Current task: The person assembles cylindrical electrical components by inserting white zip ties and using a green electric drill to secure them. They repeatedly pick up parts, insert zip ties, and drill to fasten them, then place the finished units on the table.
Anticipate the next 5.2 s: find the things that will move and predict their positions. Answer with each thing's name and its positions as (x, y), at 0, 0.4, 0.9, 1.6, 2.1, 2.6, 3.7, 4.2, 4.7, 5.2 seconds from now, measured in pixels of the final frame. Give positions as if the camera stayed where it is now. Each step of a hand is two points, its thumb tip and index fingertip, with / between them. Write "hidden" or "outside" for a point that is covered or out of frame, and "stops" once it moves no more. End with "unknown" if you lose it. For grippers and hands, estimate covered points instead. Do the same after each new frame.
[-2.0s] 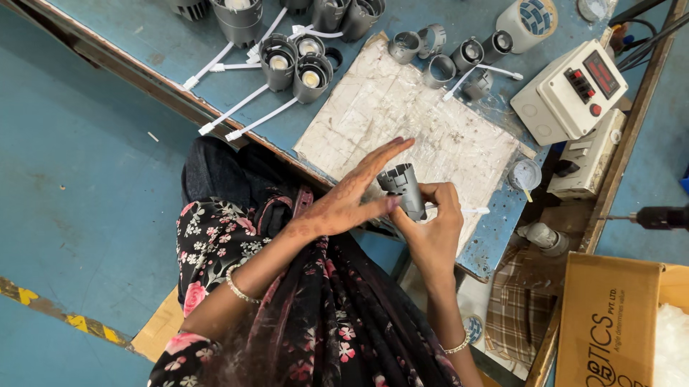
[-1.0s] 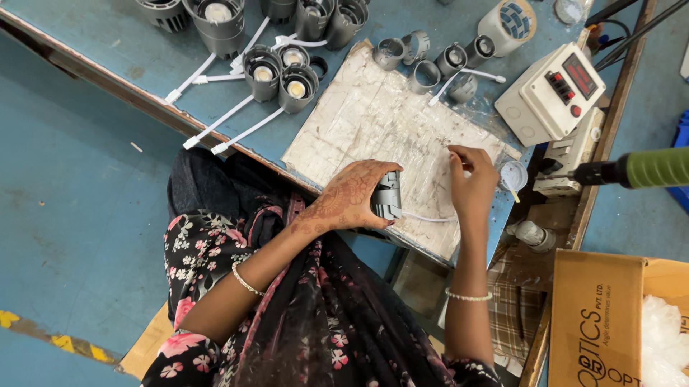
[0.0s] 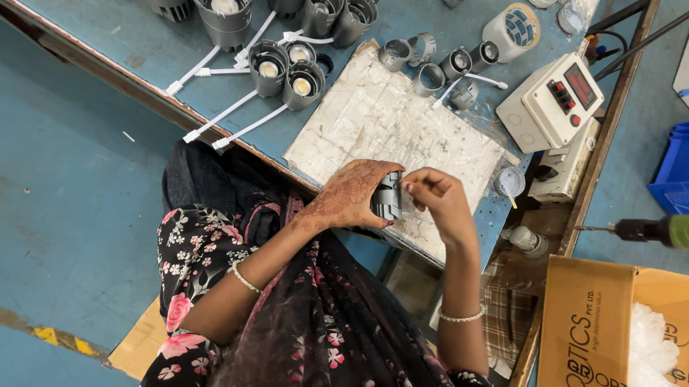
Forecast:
grey cylindrical light assembly with white cable: (386, 197) (385, 197) (387, 196) (386, 196) (387, 196) (387, 196) (387, 194) (420, 198) (416, 200) (407, 196)
green electric screwdriver: (662, 231) (662, 231) (662, 231) (623, 203) (564, 198) (549, 179) (601, 184) (630, 199) stops
left hand: (387, 223)/(400, 168) (386, 223)/(399, 167) (386, 223)/(400, 167) (386, 224)/(399, 169) (386, 224)/(398, 168) (387, 223)/(399, 167) (391, 221)/(402, 164) (419, 237)/(435, 156) (414, 250)/(427, 159) (411, 239)/(417, 161)
right hand: (408, 186)/(405, 184) (398, 186)/(398, 186) (443, 182)/(450, 170) outside (605, 225)/(565, 164) (563, 198)/(540, 150) (623, 146)/(649, 130) (413, 214)/(423, 184) (438, 197)/(408, 182) (421, 194)/(392, 188)

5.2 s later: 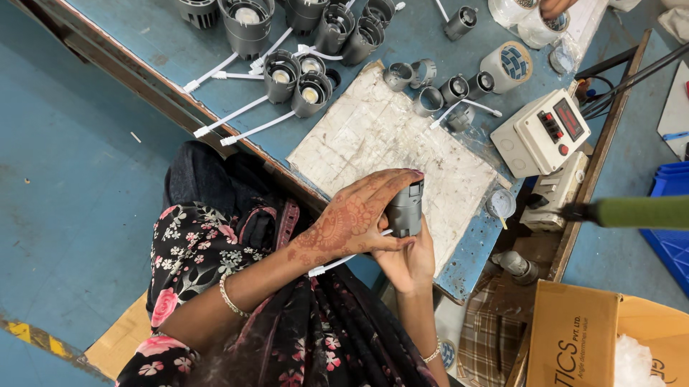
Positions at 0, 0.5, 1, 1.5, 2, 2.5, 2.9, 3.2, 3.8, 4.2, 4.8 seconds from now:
grey cylindrical light assembly with white cable: (406, 207) (400, 202) (396, 206) (397, 205) (387, 228) (384, 227) (387, 204) (390, 202) (395, 193) stops
left hand: (408, 246)/(417, 173) (407, 243)/(411, 168) (399, 244)/(409, 172) (388, 231)/(405, 172) (398, 198)/(415, 196) (395, 200)/(409, 198) (395, 198)/(399, 154) (388, 239)/(407, 163) (401, 226)/(400, 168) stops
right hand: (417, 208)/(391, 201) (414, 207)/(387, 197) (411, 206)/(387, 196) (384, 224)/(389, 206) (367, 237)/(371, 221) (367, 238)/(367, 227) (378, 216)/(376, 205) (379, 214)/(389, 200) (442, 165)/(445, 158) (447, 161)/(450, 161) (404, 190)/(407, 186)

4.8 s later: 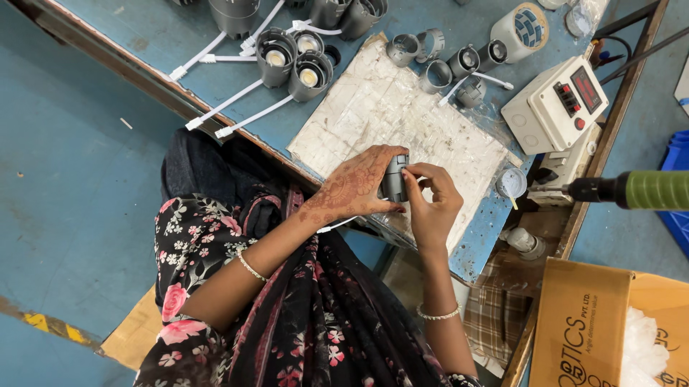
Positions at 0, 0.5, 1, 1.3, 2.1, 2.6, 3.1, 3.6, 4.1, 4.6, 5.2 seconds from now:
green electric screwdriver: (644, 190) (644, 190) (644, 190) (644, 190) (644, 190) (644, 190) (660, 222) (626, 161) (573, 171) (563, 168) (560, 162)
right hand: (406, 173)/(409, 168) (427, 165)/(428, 162) (471, 140)/(473, 134) (464, 134)/(465, 126) (405, 173)/(407, 165) (408, 183)/(404, 166) (555, 184)/(572, 177) (687, 175)/(662, 156) (645, 231)/(570, 139) (578, 220)/(518, 149) (561, 210)/(514, 139)

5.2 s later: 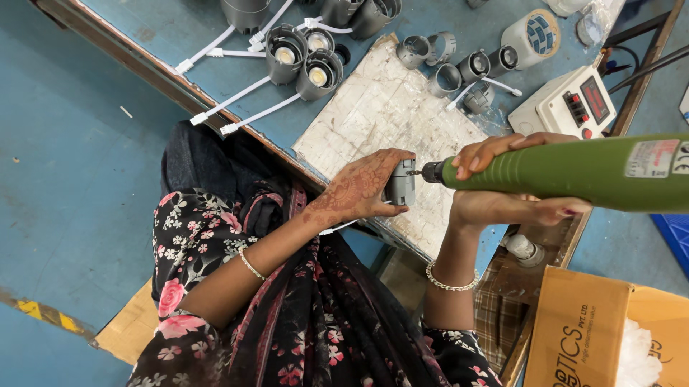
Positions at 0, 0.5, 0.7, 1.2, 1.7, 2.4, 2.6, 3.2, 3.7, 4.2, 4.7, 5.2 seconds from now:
grey cylindrical light assembly with white cable: (401, 183) (401, 183) (400, 178) (406, 174) (420, 174) outside outside outside stops
green electric screwdriver: (571, 173) (588, 167) (611, 171) outside stops
dark cylindrical LED module with white cable: (474, 66) (474, 66) (474, 66) (474, 66) (474, 66) (474, 66) (474, 66) (474, 66) (505, 29) (386, 145) (382, 162) (395, 171)
grey notched metal sleeve: (478, 97) (478, 97) (478, 97) (478, 97) (478, 97) (478, 97) (478, 97) (478, 97) (478, 97) (478, 97) (507, 94) (455, 158)
left hand: (404, 210)/(411, 155) (406, 209)/(413, 156) (406, 208)/(413, 154) (414, 207)/(426, 155) (433, 221)/(447, 157) (523, 1)/outside outside (508, 57)/(526, 22) (524, 61)/(545, 29) (423, 189)/(441, 154) (392, 199)/(408, 160) (404, 205)/(407, 164)
right hand: (570, 221)/(524, 148) (550, 217)/(505, 152) (576, 214)/(516, 147) (650, 253)/outside (442, 190)/(421, 169) (482, 185)/(469, 186) (475, 181)/(463, 182) (470, 176)/(459, 178) (466, 170)/(457, 174) (502, 150)/(511, 132) (500, 112)/(512, 111) (492, 167)/(467, 160)

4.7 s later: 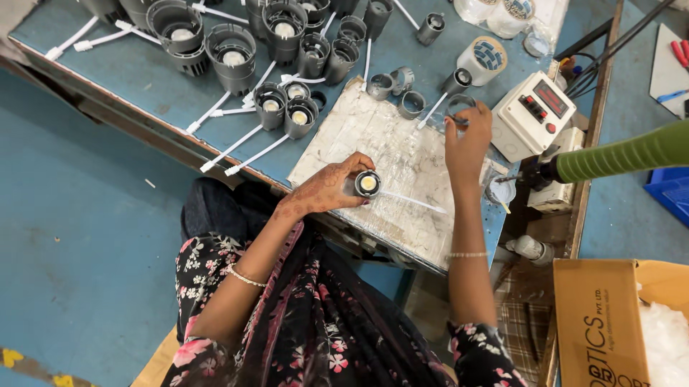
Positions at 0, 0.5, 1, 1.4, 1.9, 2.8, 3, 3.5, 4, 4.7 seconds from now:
dark cylindrical LED module with white cable: (364, 184) (376, 190) (375, 191) (375, 193) (375, 194) (373, 195) (374, 196) (378, 193) (377, 216) (379, 220)
grey notched metal sleeve: (461, 110) (426, 169) (429, 174) (417, 186) (414, 188) (386, 190) (385, 193) (388, 186) (379, 198) (380, 203)
left hand: (365, 205)/(371, 170) (375, 208)/(372, 174) (371, 209)/(368, 175) (370, 210)/(366, 177) (370, 210)/(367, 177) (364, 209)/(368, 182) (366, 209)/(369, 181) (370, 210)/(367, 174) (373, 249)/(378, 173) (375, 232)/(378, 181)
right hand: (445, 121)/(454, 119) (438, 162)/(420, 162) (429, 174)/(411, 176) (402, 176)/(406, 161) (390, 198)/(404, 167) (370, 207)/(373, 174) (367, 209)/(371, 177) (359, 215)/(385, 161) (367, 234)/(385, 186) (366, 228)/(382, 194)

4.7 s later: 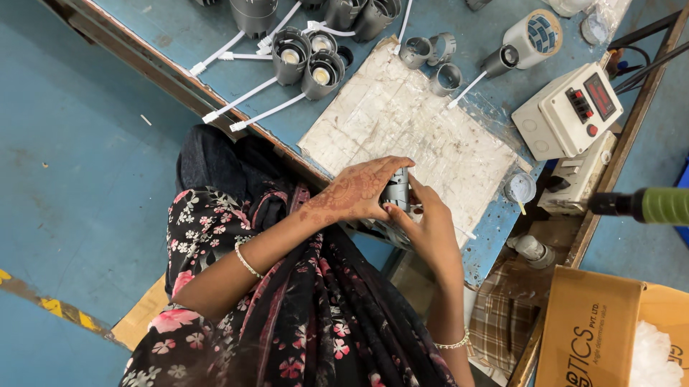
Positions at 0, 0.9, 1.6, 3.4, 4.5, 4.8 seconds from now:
green electric screwdriver: (650, 205) (650, 205) (650, 205) hidden (458, 173) (461, 168)
right hand: (387, 209)/(409, 175) (423, 189)/(424, 174) (462, 146)/(463, 144) unknown

